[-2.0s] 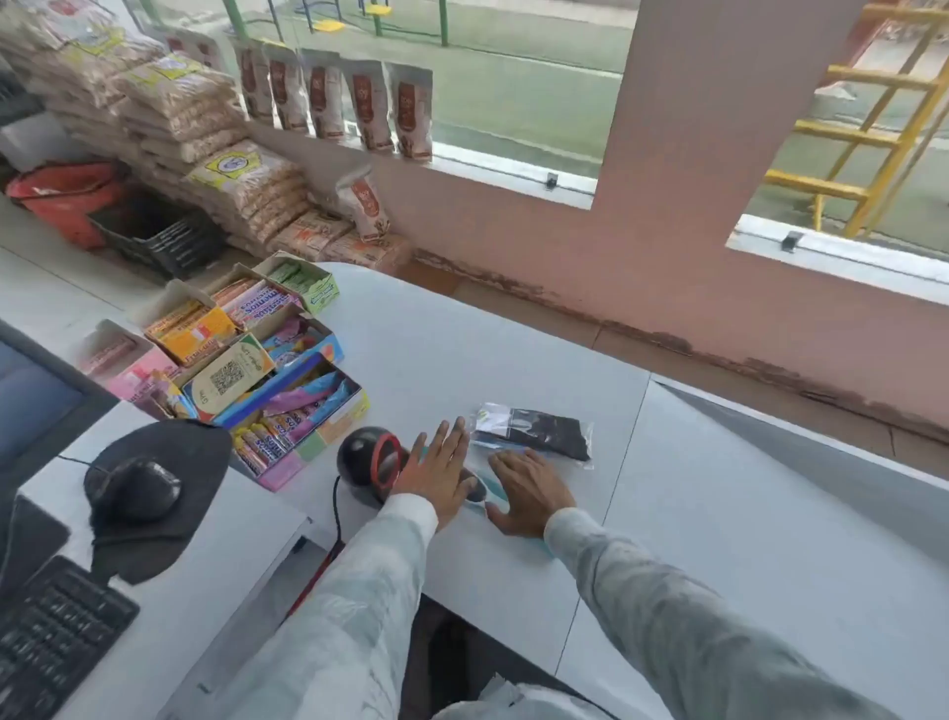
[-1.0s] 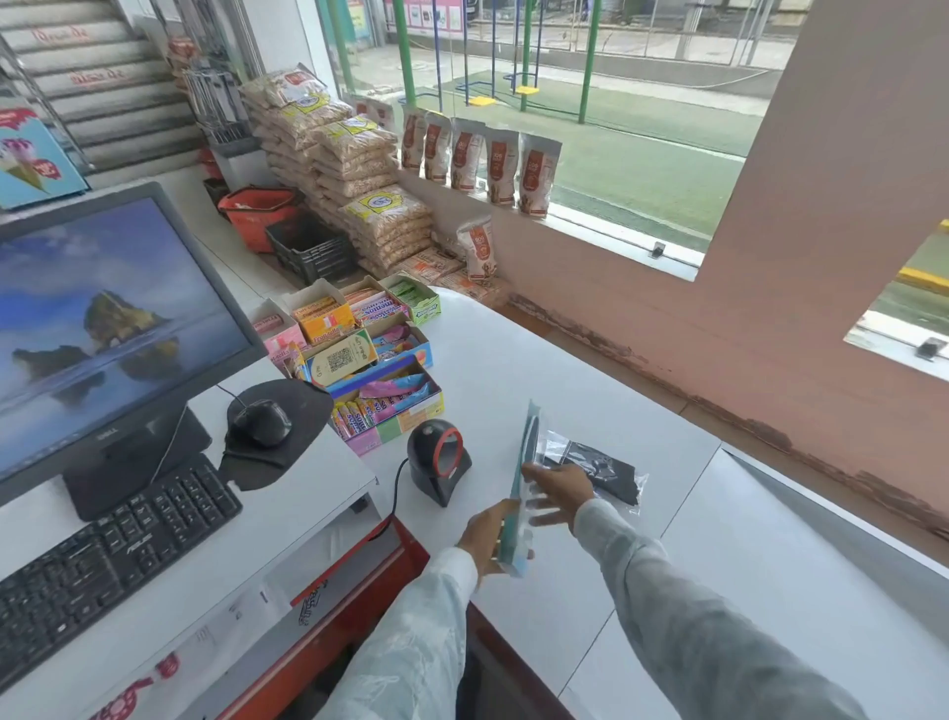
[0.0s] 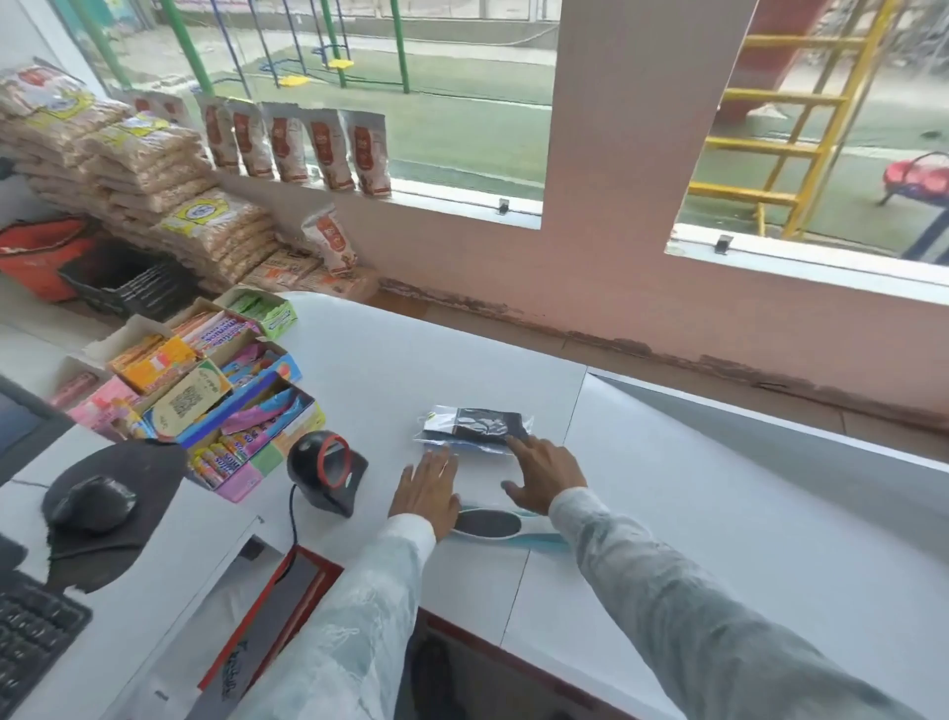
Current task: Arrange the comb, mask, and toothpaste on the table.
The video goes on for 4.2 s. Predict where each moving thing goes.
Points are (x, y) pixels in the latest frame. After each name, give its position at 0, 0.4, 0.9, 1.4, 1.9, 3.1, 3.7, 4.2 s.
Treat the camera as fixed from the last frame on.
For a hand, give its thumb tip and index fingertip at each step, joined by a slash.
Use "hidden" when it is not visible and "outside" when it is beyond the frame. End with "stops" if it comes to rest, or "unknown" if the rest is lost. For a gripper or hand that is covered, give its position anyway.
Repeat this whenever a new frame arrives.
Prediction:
black mask in clear packet: (477, 426) (466, 423) (488, 411) (475, 420) (400, 472) (508, 419) (519, 421) (519, 421)
small blue tube (Mentos roll): (477, 447) (477, 447) (477, 447) (477, 447) (477, 447) (458, 440) (436, 457) (395, 448)
left hand: (451, 492)/(451, 452) (442, 454)/(453, 414) (448, 421)/(437, 380) (469, 462)/(470, 447) (406, 524)/(410, 497) (425, 446)/(434, 417) (422, 472)/(423, 464) (381, 470)/(390, 464)
right hand: (505, 484)/(509, 441) (491, 452)/(481, 406) (523, 420)/(512, 422) (492, 446)/(482, 439) (403, 497)/(410, 490) (506, 445)/(510, 427) (461, 455)/(457, 443) (412, 429)/(415, 429)

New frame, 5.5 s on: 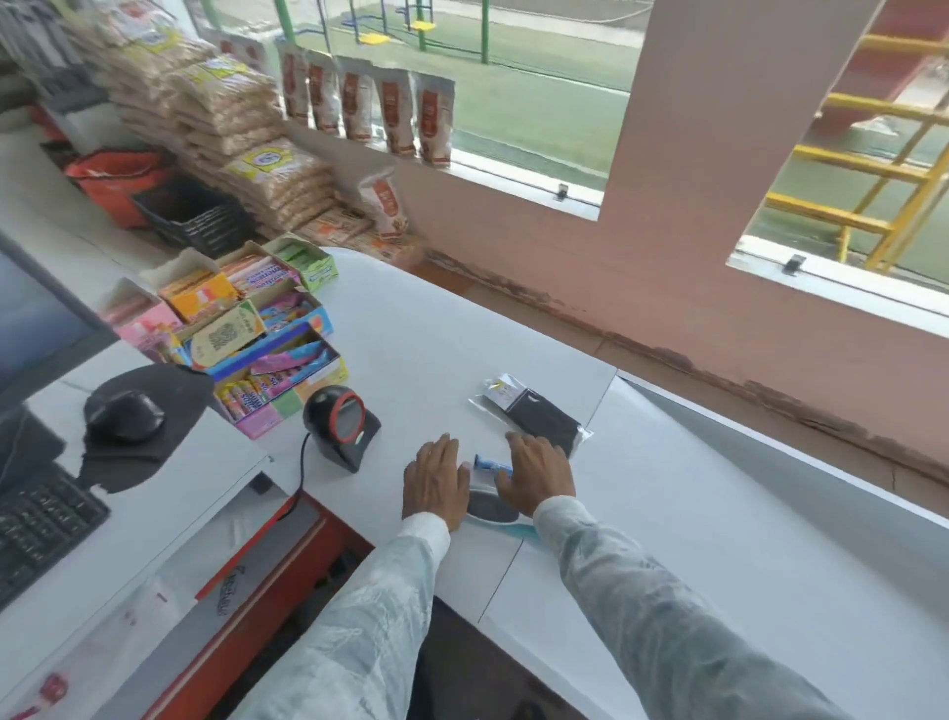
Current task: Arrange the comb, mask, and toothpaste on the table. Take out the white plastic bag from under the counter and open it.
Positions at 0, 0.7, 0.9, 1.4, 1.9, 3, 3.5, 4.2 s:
white plastic bag with red logo: (104, 653) (104, 653) (104, 653) (104, 653) (146, 662) (506, 355) (479, 306) (438, 361)
left hand: (458, 466)/(450, 443) outside outside outside outside (506, 362)/(499, 360) (470, 287)/(465, 288) (450, 303)/(450, 305)
right hand: (500, 473)/(506, 452) outside/(86, 693) outside (99, 719)/outside (160, 672)/(156, 654) (505, 370)/(498, 364) (473, 289)/(467, 290) (532, 429)/(525, 385)

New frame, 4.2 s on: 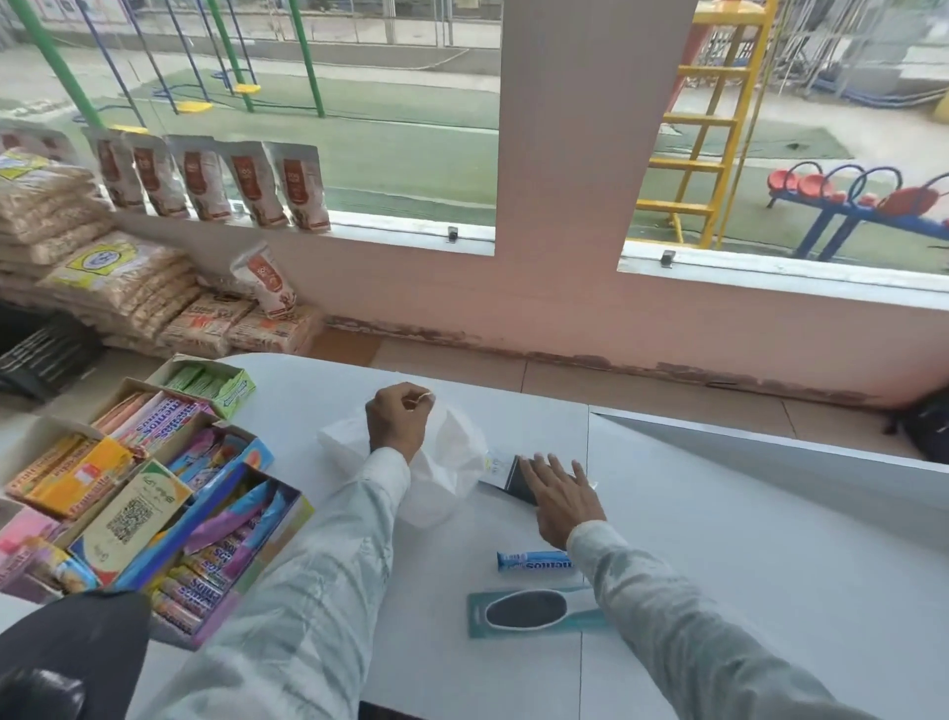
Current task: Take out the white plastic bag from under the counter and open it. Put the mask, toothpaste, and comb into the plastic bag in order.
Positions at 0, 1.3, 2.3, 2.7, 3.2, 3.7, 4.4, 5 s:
comb in long teal package: (549, 610) (549, 610) (549, 610) (549, 610) (549, 610) (549, 610) (583, 597) (536, 548)
black mask in clear packet: (522, 478) (534, 484) (491, 487) (475, 488) (475, 488) (475, 488) (475, 488) hidden
small blue tube (Mentos roll): (535, 561) (535, 561) (535, 561) (520, 560) (522, 561) (476, 474) (470, 504) hidden
white plastic bag with red logo: (418, 457) (486, 473) (474, 436) (462, 440) (468, 446) (457, 438) (462, 446) (452, 427)
left hand: (432, 402)/(431, 403) (500, 410)/(497, 411) (494, 427)/(489, 430) (474, 453)/(472, 455) (472, 458)/(467, 462) (472, 454)/(468, 457) (467, 471)/(461, 471) (471, 450)/(468, 446)
right hand: (550, 504)/(526, 459) (580, 515)/(557, 489) (492, 452)/(485, 444) (550, 564)/(538, 549) (567, 557)/(546, 555) (494, 483)/(488, 482) (582, 614)/(546, 573) (471, 457)/(480, 447)

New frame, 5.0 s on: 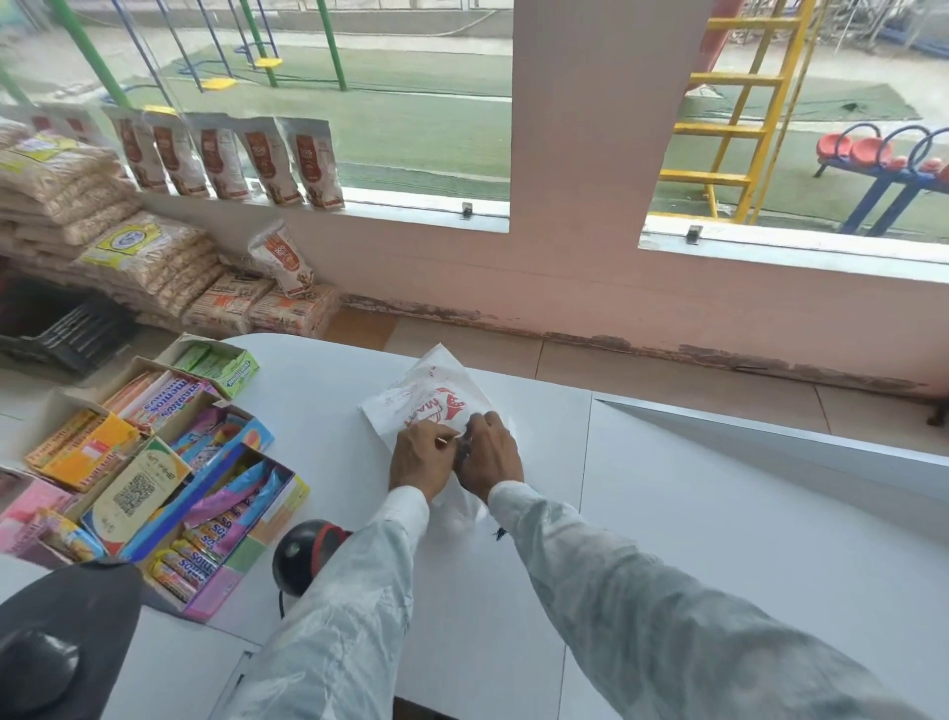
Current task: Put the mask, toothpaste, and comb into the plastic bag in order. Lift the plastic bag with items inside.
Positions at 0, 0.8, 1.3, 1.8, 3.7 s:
comb in long teal package: (525, 536) (473, 479) (478, 491) (476, 492) (627, 505)
white plastic bag with red logo: (437, 413) (433, 421) (442, 430) (449, 433) (702, 533)
left hand: (457, 437)/(456, 433) (446, 443)/(442, 446) (474, 543)/(465, 523) (456, 548)/(458, 551) (577, 419)/(588, 431)
right hand: (458, 443)/(469, 434) (503, 463)/(503, 465) (497, 482)/(498, 479) (513, 479)/(514, 471) (653, 539)/(661, 542)

